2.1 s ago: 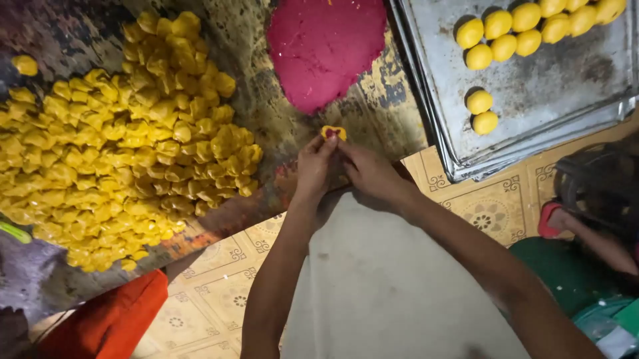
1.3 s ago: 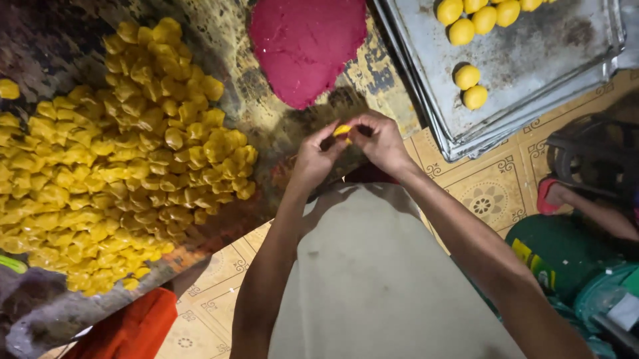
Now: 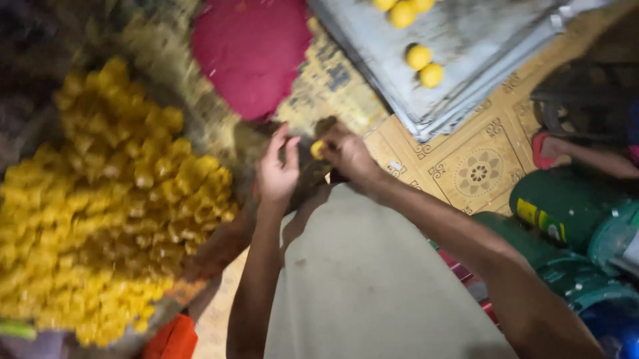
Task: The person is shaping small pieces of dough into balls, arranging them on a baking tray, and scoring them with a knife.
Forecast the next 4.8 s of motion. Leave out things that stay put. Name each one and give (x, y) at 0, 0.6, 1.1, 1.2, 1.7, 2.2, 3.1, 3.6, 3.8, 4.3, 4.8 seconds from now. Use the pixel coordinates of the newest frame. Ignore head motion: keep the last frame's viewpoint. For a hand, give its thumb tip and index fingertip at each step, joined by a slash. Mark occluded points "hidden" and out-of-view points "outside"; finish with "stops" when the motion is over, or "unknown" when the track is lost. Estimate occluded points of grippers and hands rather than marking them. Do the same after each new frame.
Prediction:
yellow dough piece: (318, 150) (367, 98) (418, 45) stops
yellow dough piece: hidden hidden (188, 197) (222, 181) (263, 166) (294, 143) (298, 153) (309, 138) (310, 147) (366, 116) (438, 54)
yellow dough piece: hidden hidden hidden hidden hidden hidden hidden hidden hidden (215, 185) (300, 163)
left hand: (296, 144)/(288, 128) (283, 174)/(279, 160) (189, 191)/(178, 191) (212, 189)/(203, 193) (249, 172)/(248, 171) (288, 152)/(282, 145) (286, 164)/(284, 152) (308, 168)/(293, 140) (248, 170)/(242, 159) (220, 192)/(214, 192) (305, 173)/(302, 157)
right hand: (320, 152)/(319, 145) (414, 82)/(410, 52) (278, 134)/(284, 135) (253, 132)/(253, 128) (249, 161)/(250, 159) (291, 153)/(283, 145) (297, 158)/(294, 158) (304, 144)/(298, 141) (301, 155)/(299, 144) (360, 126)/(362, 113) (436, 75)/(439, 59)

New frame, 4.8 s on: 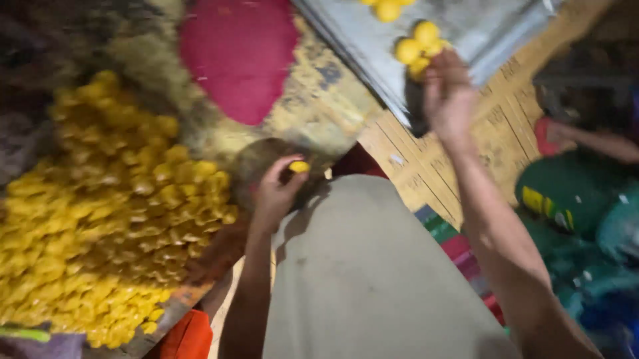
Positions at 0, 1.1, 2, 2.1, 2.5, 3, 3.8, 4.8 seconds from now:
yellow dough piece: (436, 49) (419, 58) stops
yellow dough piece: (299, 167) (270, 143) (294, 145) (297, 148) (306, 137) (316, 143) (421, 21) (421, 21)
yellow dough piece: hidden hidden hidden hidden hidden hidden (286, 154) (250, 154)
left hand: (304, 177)/(301, 160) (255, 153)/(256, 151) (289, 158)/(287, 146) (287, 157)/(288, 146) (315, 182)/(292, 141) (230, 212)/(206, 194) (294, 167)/(286, 150) (248, 161)/(244, 153)
right hand: (435, 73)/(437, 56) (275, 169)/(257, 158) (294, 156)/(280, 146) (295, 157)/(293, 155) (306, 149)/(299, 141) (311, 154)/(312, 143) (381, 78)/(383, 74) (271, 158)/(259, 156)

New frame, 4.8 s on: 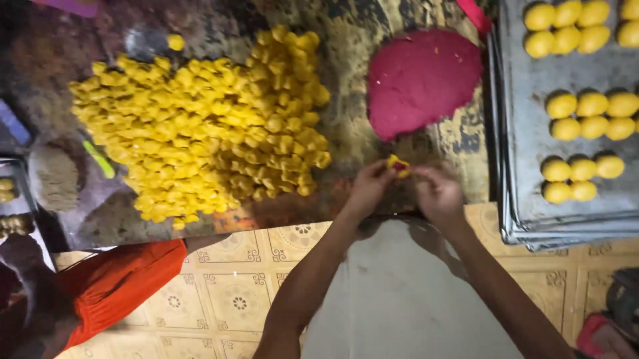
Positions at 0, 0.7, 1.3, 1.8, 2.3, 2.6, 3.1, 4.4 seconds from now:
yellow dough piece: (398, 167) (415, 173) (404, 180) (413, 182) (448, 193) (602, 192) (612, 178) (612, 178)
yellow dough piece: hidden hidden hidden hidden hidden hidden (395, 172) (426, 163)
left hand: (395, 171)/(392, 163) (414, 184)/(414, 170) (415, 186)/(422, 175) (431, 205)/(435, 175) (342, 166)/(348, 156) (348, 164)/(346, 157) (387, 181)/(392, 162) (418, 177)/(419, 158)
right hand: (421, 183)/(413, 174) (415, 187)/(415, 175) (423, 190)/(423, 186) (434, 189)/(430, 179) (498, 211)/(499, 203) outside (452, 172)/(452, 168) (430, 167)/(432, 159)

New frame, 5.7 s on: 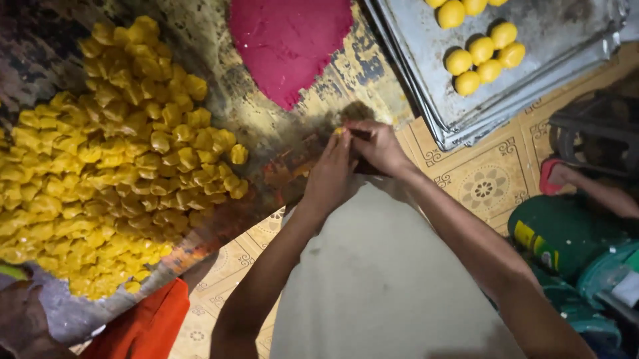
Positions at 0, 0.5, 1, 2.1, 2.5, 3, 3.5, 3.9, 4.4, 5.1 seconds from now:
yellow dough piece: (339, 132) (360, 144) (551, 17) (527, 14) (519, 13) stops
yellow dough piece: hidden hidden hidden (278, 126) (304, 131) (310, 131) (325, 140) (338, 120) (465, 64) (523, 26)
left hand: (357, 162)/(347, 130) (308, 148)/(309, 136) (285, 154)/(277, 152) (286, 131)/(287, 126) (309, 138)/(301, 127) (311, 136)/(307, 125) (321, 142)/(323, 132) (349, 152)/(341, 118) (325, 133)/(328, 117) (223, 119)/(215, 105)
right hand: (351, 142)/(345, 132) (368, 154)/(374, 146) (548, 44)/(569, 19) (289, 136)/(283, 127) (311, 135)/(304, 125) (317, 148)/(311, 137) (333, 140)/(332, 139) (347, 129)/(344, 123) (470, 74)/(467, 73) (471, 73)/(470, 66)

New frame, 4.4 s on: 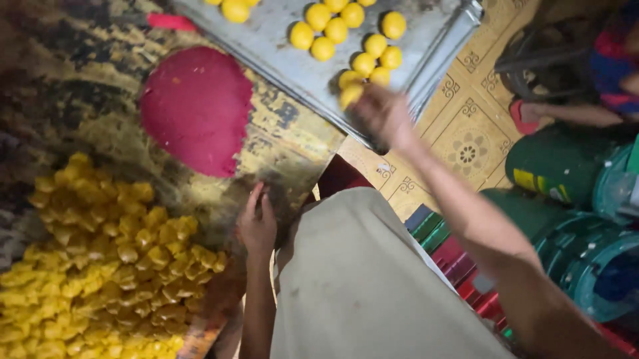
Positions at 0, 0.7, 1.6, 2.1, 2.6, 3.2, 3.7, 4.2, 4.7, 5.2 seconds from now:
yellow dough piece: (350, 97) (394, 36) stops
yellow dough piece: hidden (178, 219) (256, 213) (261, 170) (269, 168) (285, 178) (283, 171) (329, 98) (390, 2) (390, 2)
yellow dough piece: hidden hidden hidden hidden hidden hidden hidden hidden (155, 226) (221, 221)
left hand: (266, 198)/(262, 183) (171, 224)/(158, 216) (248, 224)/(235, 217) (240, 183)/(238, 178) (262, 188)/(248, 174) (265, 190)/(266, 182) (270, 193)/(257, 172) (259, 201)/(254, 188) (180, 235)/(161, 218) (230, 228)/(212, 219)
right hand: (357, 104)/(355, 103) (353, 107)/(350, 101) (221, 133)/(225, 130) (263, 199)/(247, 199) (254, 182)/(247, 176) (275, 182)/(273, 180) (277, 174)/(276, 167) (377, 59)/(381, 51) (373, 55)/(366, 38) (200, 172)/(192, 165)

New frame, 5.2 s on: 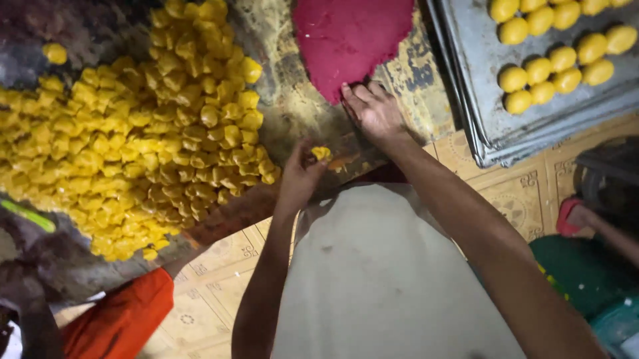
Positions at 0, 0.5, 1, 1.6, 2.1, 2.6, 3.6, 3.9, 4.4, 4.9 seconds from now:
yellow dough piece: (321, 154) (328, 134) (367, 132) (367, 134) (374, 133) (424, 140) (629, 61) stops
yellow dough piece: hidden hidden hidden hidden hidden hidden (315, 109) (351, 157) (329, 117) (363, 128)
left hand: (327, 165)/(316, 147) (330, 143)/(326, 138) (364, 141)/(360, 128) (365, 144)/(367, 132) (385, 173)/(383, 136) (387, 140)/(387, 123) (311, 107)/(307, 109) (350, 164)/(343, 151) (337, 125)/(333, 121) (362, 129)/(355, 119)
right hand: (344, 100)/(343, 89) (347, 138)/(343, 138) (371, 140)/(373, 126) (375, 144)/(370, 128) (384, 143)/(380, 133) (422, 150)/(426, 140) (402, 117)/(399, 115) (357, 85)/(358, 81) (342, 142)/(335, 118) (369, 138)/(368, 123)

